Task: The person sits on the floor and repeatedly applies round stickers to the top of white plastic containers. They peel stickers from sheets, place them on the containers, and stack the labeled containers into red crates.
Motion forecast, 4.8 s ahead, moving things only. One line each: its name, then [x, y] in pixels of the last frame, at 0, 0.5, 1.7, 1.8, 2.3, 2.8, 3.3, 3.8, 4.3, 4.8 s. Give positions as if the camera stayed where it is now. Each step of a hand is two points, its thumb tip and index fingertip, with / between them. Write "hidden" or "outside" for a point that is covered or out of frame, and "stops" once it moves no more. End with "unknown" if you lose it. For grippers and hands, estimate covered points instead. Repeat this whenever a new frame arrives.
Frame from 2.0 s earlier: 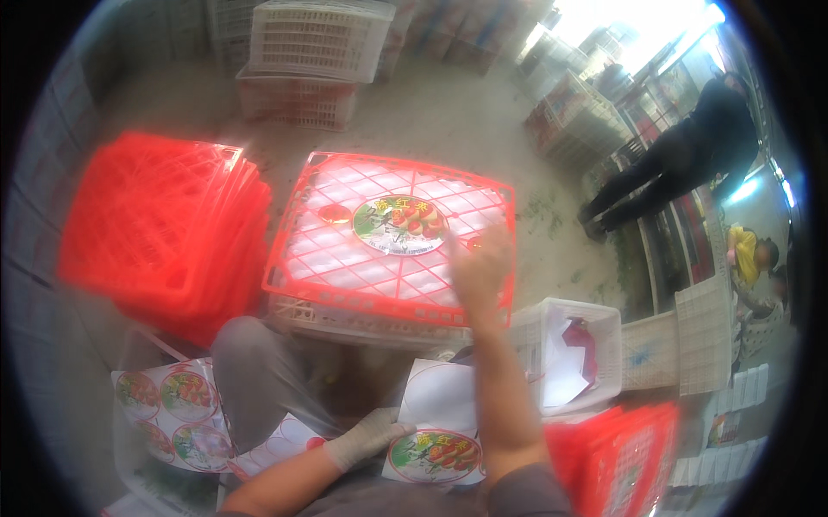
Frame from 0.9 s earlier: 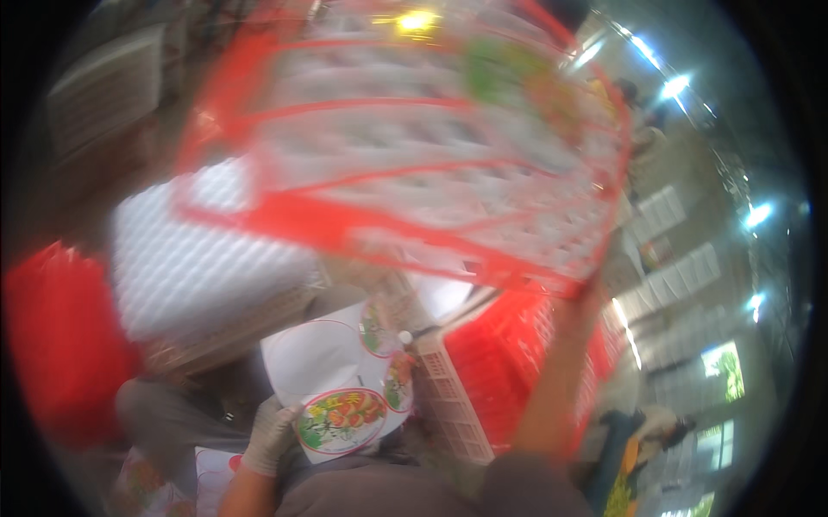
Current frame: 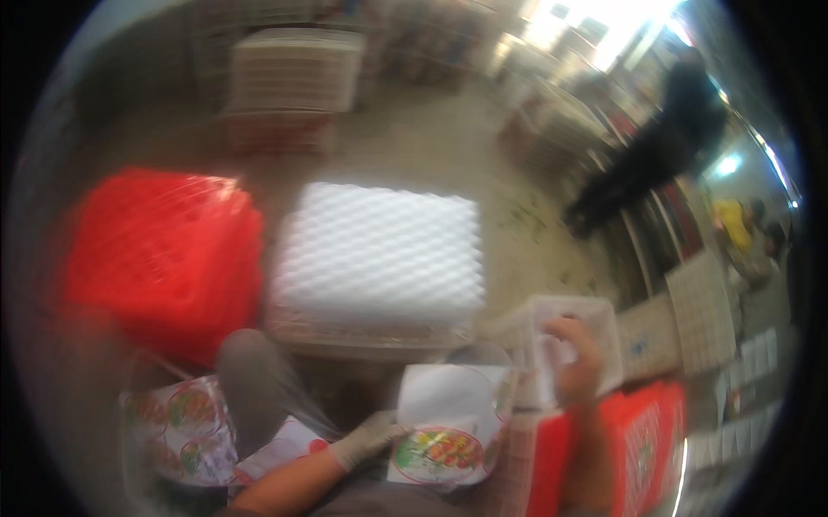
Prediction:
red plastic lattice lid: [153, 239] [142, 243] [330, 195] [367, 207] [386, 242] stops
sheet of large oval fruit stickers: [450, 420] [449, 432] [458, 419] [458, 419] [461, 420] [453, 417] [452, 421] [463, 406] [479, 403] [505, 394]
large oval fruit sticker: [437, 454] [432, 450] [443, 454] [443, 454] [443, 455] [438, 449] [438, 452] [452, 433] [473, 431] [511, 428]
left hand: [411, 429]/[415, 427] [423, 427]/[425, 418] [425, 430]/[428, 427] [424, 430]/[427, 427] [418, 433]/[421, 428] [416, 424]/[416, 426] [409, 462]/[416, 458] [423, 438]/[425, 442] [433, 456]/[443, 456] [489, 460]/[494, 457]
right hand: [550, 353]/[550, 336] [190, 313]/[185, 278] [481, 284]/[479, 257] [500, 303]/[500, 279] [483, 326]/[480, 306] [502, 350]/[511, 317] [493, 386]/[501, 361] [476, 421]/[491, 394] [457, 458]/[463, 441] [499, 459]/[504, 465]

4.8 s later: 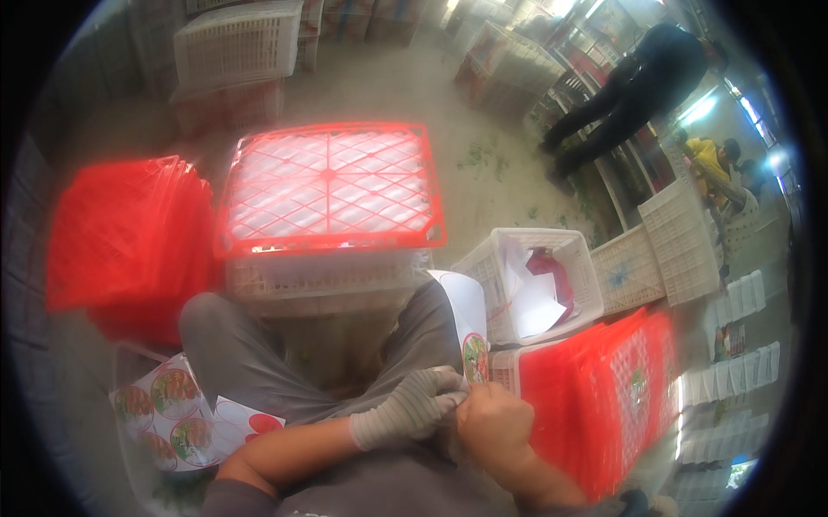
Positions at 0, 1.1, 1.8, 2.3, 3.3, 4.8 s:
sheet of large oval fruit stickers: [466, 323] [454, 320] [440, 343] [436, 356] [447, 337] [398, 334]
sheet of small red stickers: [246, 429] [246, 429] [246, 429] [246, 429] [246, 429] [333, 317]
large oval fruit sticker: [475, 358] [460, 361] [529, 218] [324, 150] [323, 174] [323, 174]
left hand: [460, 398]/[465, 394] [430, 397]/[440, 390] [386, 395]/[390, 400] [396, 401]/[403, 400] [397, 396]/[406, 390] [271, 333]/[298, 327]
right hand: [469, 395]/[476, 402] [457, 392]/[460, 386] [544, 205]/[540, 205] [313, 173]/[319, 176] [272, 356]/[277, 343] [394, 279]/[386, 272]

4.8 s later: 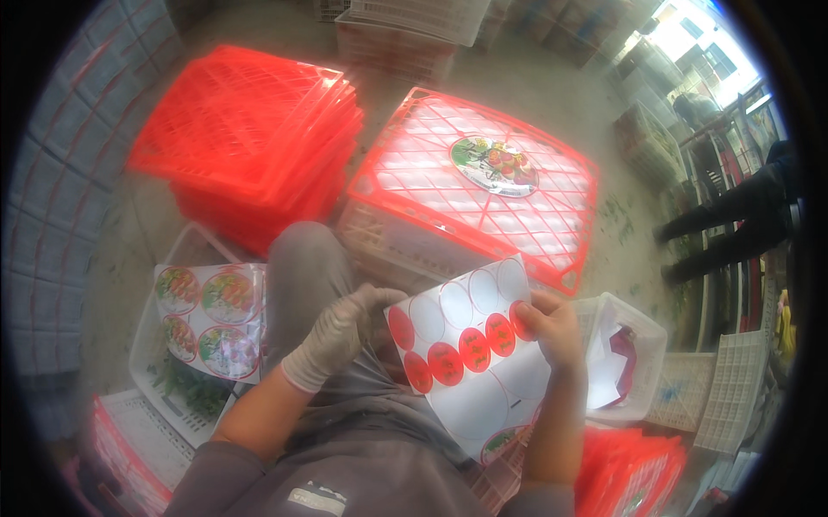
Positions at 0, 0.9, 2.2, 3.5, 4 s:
sheet of small red stickers: [459, 323] [428, 328] [388, 321] [396, 308] [451, 298]
small red oval sticker: [401, 327] [431, 341] [432, 340] [444, 325] [540, 286]
left hand: [377, 301]/[404, 305] [407, 347]/[415, 361] [431, 357]/[426, 352] [445, 347]/[440, 341] [415, 340]/[413, 341]
right hand: [518, 305]/[512, 293] [454, 358]/[451, 345] [443, 354]/[443, 348] [450, 338]/[451, 335] [561, 277]/[546, 287]

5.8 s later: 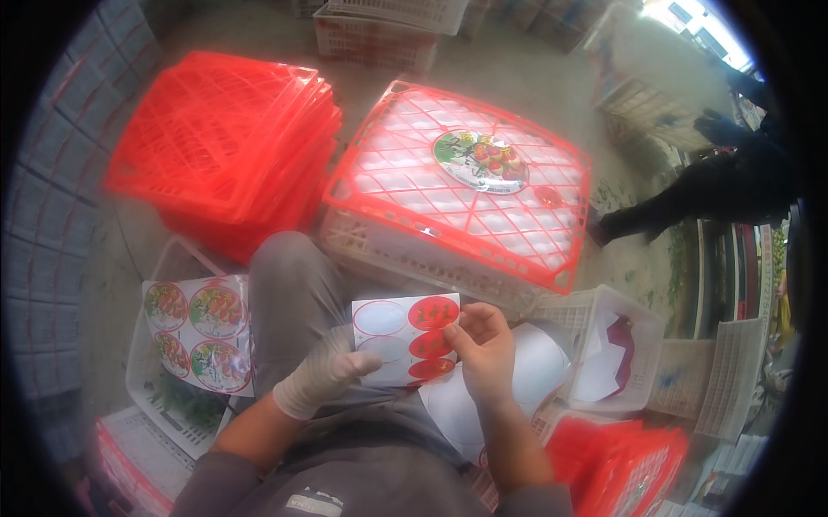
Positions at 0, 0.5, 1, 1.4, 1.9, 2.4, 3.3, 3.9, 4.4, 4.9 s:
red plastic lattice lid: [468, 178] [468, 178] [468, 178] [468, 178] [468, 178] [468, 178] [485, 161] [672, 252] [620, 501] [633, 479]
sheet of small red stickers: [405, 339] [398, 346] [395, 347] [383, 336] [278, 382] [283, 355] stops
large oval fruit sticker: [480, 162] [480, 162] [480, 162] [480, 162] [480, 162] [480, 162] [490, 151] [678, 213] [640, 500] hidden
small red oval sticker: [549, 196] [549, 196] [549, 196] [549, 196] [549, 196] [549, 196] [568, 194] [735, 311] hidden hidden
small red oval sticker: [433, 313] [425, 331] [422, 344] [436, 298] [396, 151] [396, 141] [395, 122] [562, 112] hidden hidden
small red oval sticker: [432, 344] [423, 362] [419, 357] [415, 352] [302, 363] [299, 359] stops
small red oval sticker: [431, 368] [425, 371] [419, 374] [414, 377] [301, 389] [290, 379] stops
left hand: [394, 359]/[412, 327] [397, 356]/[416, 337] [400, 362]/[415, 350] [378, 349]/[396, 328] [272, 368]/[266, 337] [276, 348]/[253, 320] [358, 175]/[323, 151] [375, 206]/[381, 138] [419, 283]/[441, 235] [219, 207]/[189, 124]
right hand: [449, 327]/[454, 304] [427, 350]/[427, 334] [436, 345]/[431, 339] [446, 281]/[435, 288] [393, 157]/[403, 160] [365, 181]/[390, 146] [581, 260]/[575, 248] [688, 387]/[700, 364] outside [669, 458]/[681, 453]

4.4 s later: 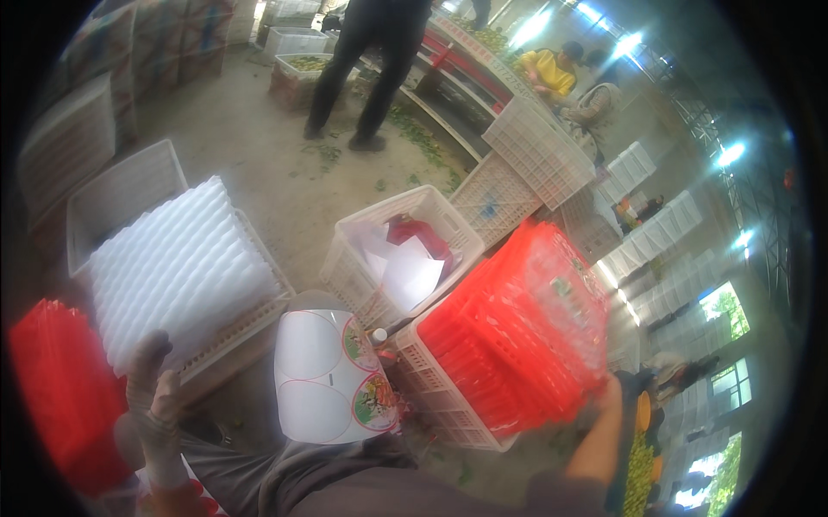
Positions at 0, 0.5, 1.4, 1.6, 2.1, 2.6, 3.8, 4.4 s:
red plastic lattice lid: [556, 310] [524, 299] [515, 285] stops
red plastic lattice lid: [52, 381] [52, 381] hidden hidden hidden [202, 251] [180, 264] [162, 273]
sheet of small red stickers: [194, 494] [194, 494] [194, 494] [194, 494] [194, 494] [194, 494] [194, 494] [198, 463]
small red oval sticker: [190, 489] [190, 489] [190, 489] [190, 489] [190, 489] hidden hidden [190, 448]
small red oval sticker: [204, 507] [204, 507] [204, 507] [204, 507] [204, 507] hidden hidden [216, 469]
right hand: [605, 366]/[598, 366] [536, 254]/[542, 239] [362, 284]/[356, 277] [359, 290]/[352, 284] [344, 290]/[338, 278] [325, 211]/[317, 194] [276, 224]/[276, 222] [216, 394]/[210, 386]

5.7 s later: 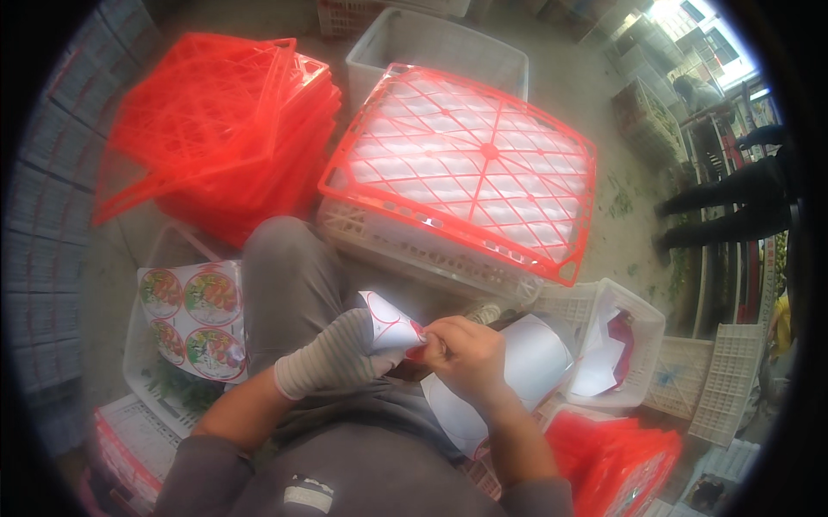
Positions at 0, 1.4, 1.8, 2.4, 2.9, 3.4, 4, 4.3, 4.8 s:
sheet of large oval fruit stickers: [511, 377] [511, 377] [511, 377] [511, 377] [511, 377] [511, 377] [511, 377] [498, 400] [619, 384]
sheet of small red stickers: [392, 330] [415, 299] [407, 308] [390, 315] [331, 355] [287, 342] [277, 335] stops
small red oval sticker: [420, 336] [560, 186] stops
small red oval sticker: hidden [438, 309] [428, 315] [422, 332] [429, 170] [406, 134] [410, 127] stops
left hand: [397, 351]/[415, 337] [390, 327]/[415, 300] [400, 331]/[413, 317] [404, 342]/[417, 320] [311, 368]/[326, 326] [261, 355]/[248, 333] [326, 368]/[291, 316] [426, 415]/[433, 375] [492, 442]/[514, 374]
right hand: [430, 335]/[431, 331] [451, 311]/[445, 309] [431, 326]/[437, 307] [431, 325]/[431, 318] [442, 162]/[448, 172] [384, 156]/[403, 137] [561, 375]/[583, 346] [550, 413]/[560, 393] [658, 354]/[663, 331]

